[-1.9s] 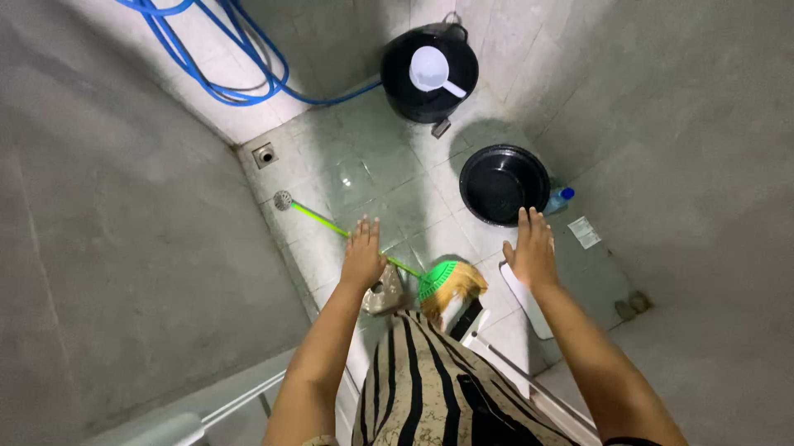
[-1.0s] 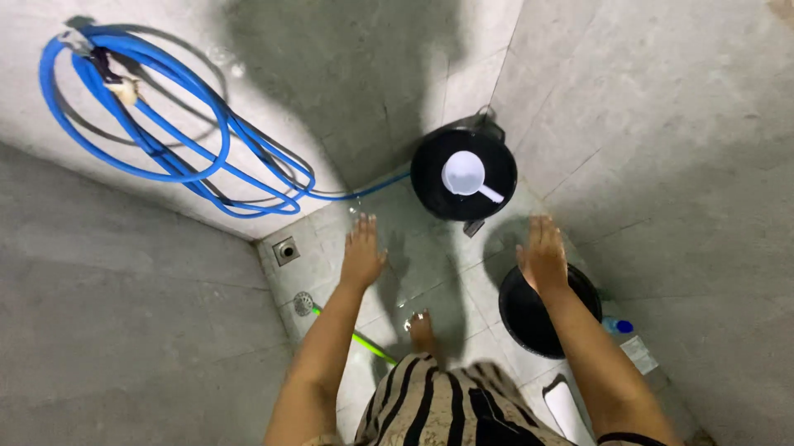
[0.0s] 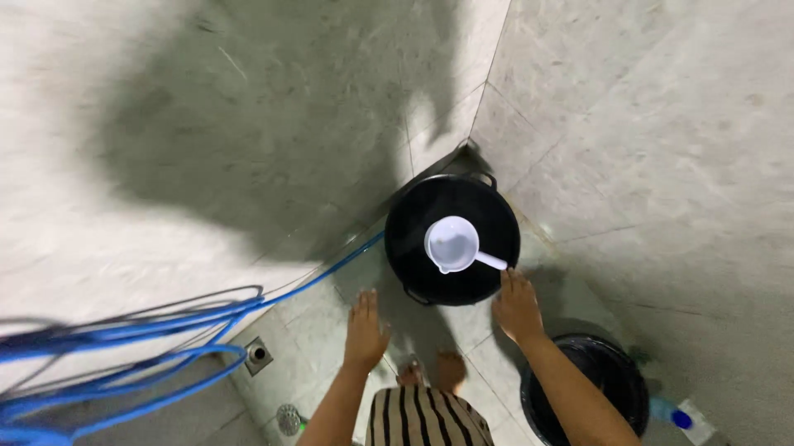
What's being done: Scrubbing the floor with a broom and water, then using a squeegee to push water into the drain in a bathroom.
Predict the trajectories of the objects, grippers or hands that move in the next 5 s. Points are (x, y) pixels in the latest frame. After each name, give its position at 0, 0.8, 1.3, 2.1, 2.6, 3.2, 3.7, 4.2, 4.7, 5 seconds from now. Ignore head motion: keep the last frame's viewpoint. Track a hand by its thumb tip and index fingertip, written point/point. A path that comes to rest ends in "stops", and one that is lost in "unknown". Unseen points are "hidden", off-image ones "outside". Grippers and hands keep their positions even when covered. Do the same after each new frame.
white plastic water dipper: (453, 244) (451, 235) (459, 256) (444, 339) (454, 402) (356, 391) (426, 345) outside outside (278, 440)
left hand: (390, 322)/(371, 289) (403, 304)/(403, 276) (385, 317)/(378, 289) (398, 427)/(368, 411) outside outside outside outside outside outside
right hand: (494, 298)/(506, 269) (481, 266)/(486, 257) (481, 293)/(488, 286) (489, 379)/(487, 377) (487, 408)/(491, 405) (391, 401)/(398, 398) (445, 363)/(457, 355) outside/(378, 443) outside outside/(338, 428)

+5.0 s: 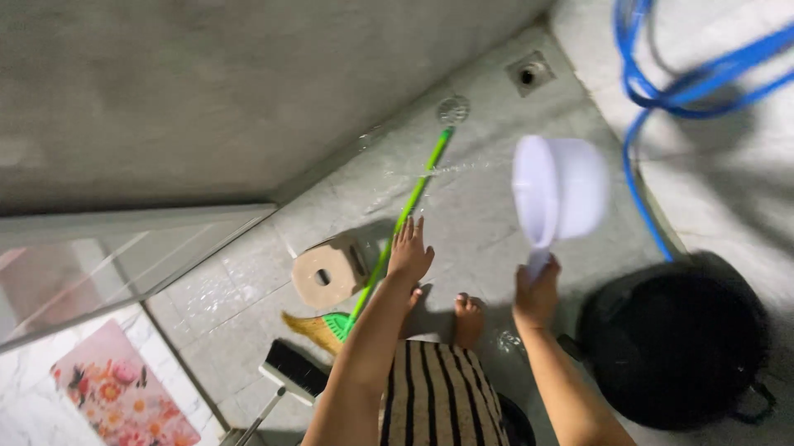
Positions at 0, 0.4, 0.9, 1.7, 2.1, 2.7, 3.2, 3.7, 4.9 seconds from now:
white plastic water dipper: (556, 190) (701, 363) (645, 362) (579, 208) (462, 186) (468, 182) (409, 174) (343, 276) (324, 382)
green-handled straw broom: (387, 251) (387, 251) (387, 251) (387, 251) (396, 236) (378, 236) (320, 309) outside outside
left hand: (431, 249)/(419, 216) (506, 286)/(508, 252) (518, 305)/(526, 274) (453, 259)/(445, 229) (411, 238)/(397, 218) (395, 225)/(383, 217) (335, 298)/(320, 294) (303, 433)/(305, 426) outside
right hand: (517, 266)/(542, 255) (643, 389)/(667, 406) (634, 377)/(639, 388) (555, 272)/(559, 261) (467, 239)/(466, 233) (488, 245)/(489, 234) (466, 244)/(460, 232) (414, 293)/(413, 287) (362, 375)/(366, 366)

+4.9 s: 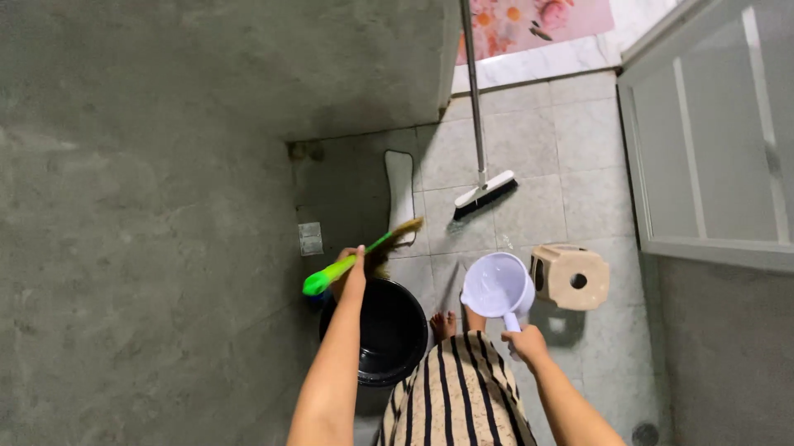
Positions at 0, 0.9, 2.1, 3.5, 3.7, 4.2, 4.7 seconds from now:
white plastic water dipper: (499, 286) (470, 200) (422, 173) (569, 192) (610, 210) (662, 343) outside
green-handled straw broom: (354, 259) (313, 233) (224, 149) (289, 146) stops
left hand: (364, 245)/(362, 254) (304, 212)/(305, 222) (233, 136)/(210, 143) (493, 187)/(487, 179) (508, 184)/(505, 174) (516, 223)/(516, 212) (543, 341)/(545, 330)
right hand: (502, 334)/(506, 338) (469, 236)/(469, 242) (421, 197)/(421, 202) (569, 190)/(565, 195) (605, 204)/(600, 211) (649, 325)/(658, 345) outside

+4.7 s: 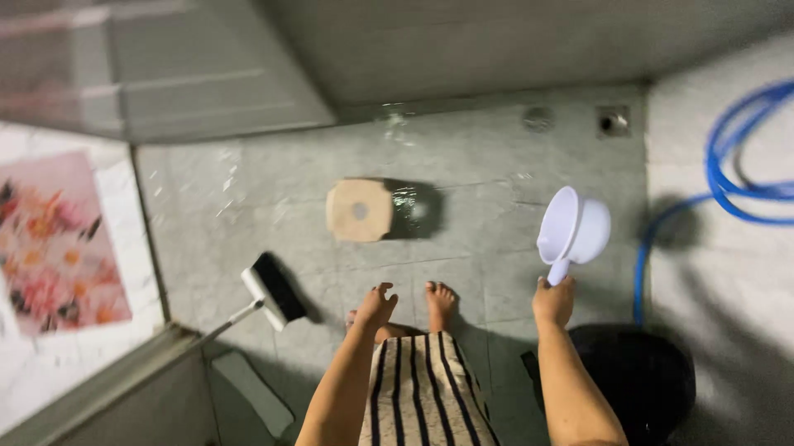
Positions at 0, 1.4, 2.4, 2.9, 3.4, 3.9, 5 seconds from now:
white plastic water dipper: (573, 229) (593, 415) stops
small beige plastic stool: (360, 209) (360, 209) (357, 209) (306, 341) (252, 376) (249, 416) outside
left hand: (397, 294)/(390, 282) (437, 245)/(431, 209) (340, 371)/(316, 375) (336, 397)/(318, 410) outside outside outside
right hand: (541, 276)/(564, 277) (531, 248)/(555, 229) (356, 248)/(351, 226) (318, 373)/(303, 362) (269, 401)/(254, 403) (307, 439)/outside outside

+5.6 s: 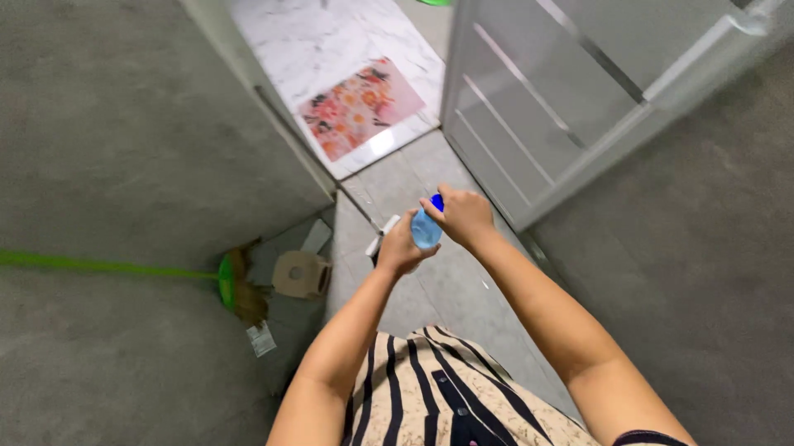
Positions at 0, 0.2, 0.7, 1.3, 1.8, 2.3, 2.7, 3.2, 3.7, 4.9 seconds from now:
clear blue plastic bottle: (426, 227) (448, 227) (428, 215) (439, 238) (435, 233) (437, 238) (468, 255) (473, 235) (438, 211) (290, 174)
dark blue bottle cap: (437, 202) (471, 201) (459, 164) (518, 227) (493, 260) (493, 265) (505, 283) (520, 272) (447, 188) (280, 153)
long-handled floor scrub brush: (337, 185) (337, 185) (337, 185) (337, 185) (337, 185) (337, 185) (337, 185) (337, 185) (337, 185) (328, 168)
left hand: (438, 248)/(416, 210) (456, 247)/(446, 208) (428, 227)/(454, 201) (444, 256)/(465, 227) (442, 247)/(454, 218) (442, 249)/(452, 220) (467, 269)/(481, 238) (463, 253)/(487, 224) (429, 226)/(451, 200) (305, 174)/(286, 158)
right hand: (421, 202)/(446, 204) (451, 201)/(474, 207) (443, 176)/(459, 175) (502, 237)/(517, 227) (478, 265)/(492, 257) (478, 268)/(491, 262) (490, 284)/(504, 279) (504, 275)/(526, 275) (459, 206)/(451, 187) (289, 126)/(304, 135)

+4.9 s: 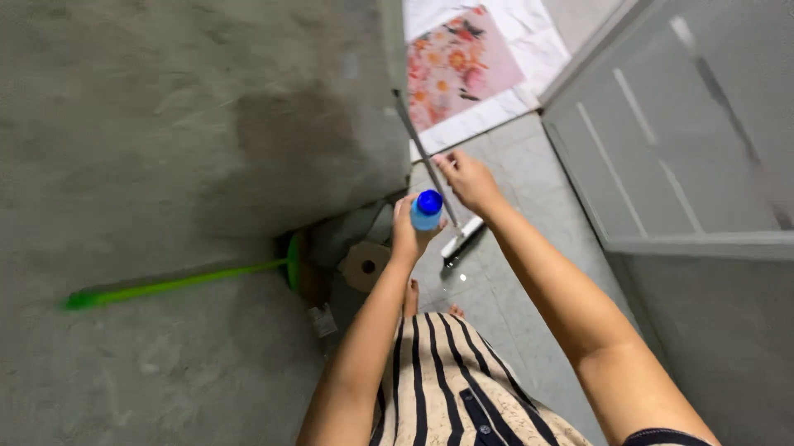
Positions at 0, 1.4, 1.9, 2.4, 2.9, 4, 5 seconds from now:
clear blue plastic bottle: (426, 216) (503, 273) (464, 250) (472, 255) (508, 272) (490, 276) (420, 233)
dark blue bottle cap: (429, 201) (503, 256) (464, 234) (474, 243) (507, 258) (488, 263) (420, 230)
long-handled floor scrub brush: (434, 176) (564, 356) (534, 265) (559, 316) (513, 263) (546, 288) (524, 201)
left hand: (446, 221)/(423, 195) (516, 283)/(506, 260) (474, 257)/(465, 232) (483, 265)/(474, 238) (516, 282)/(509, 255) (500, 285)/(490, 259) (429, 240)/(422, 220)
right hand: (437, 158)/(447, 166) (577, 396)/(573, 398) (544, 294)/(543, 296) (578, 344)/(576, 348) (534, 304)/(534, 297) (561, 325)/(558, 325) (550, 196)/(537, 190)

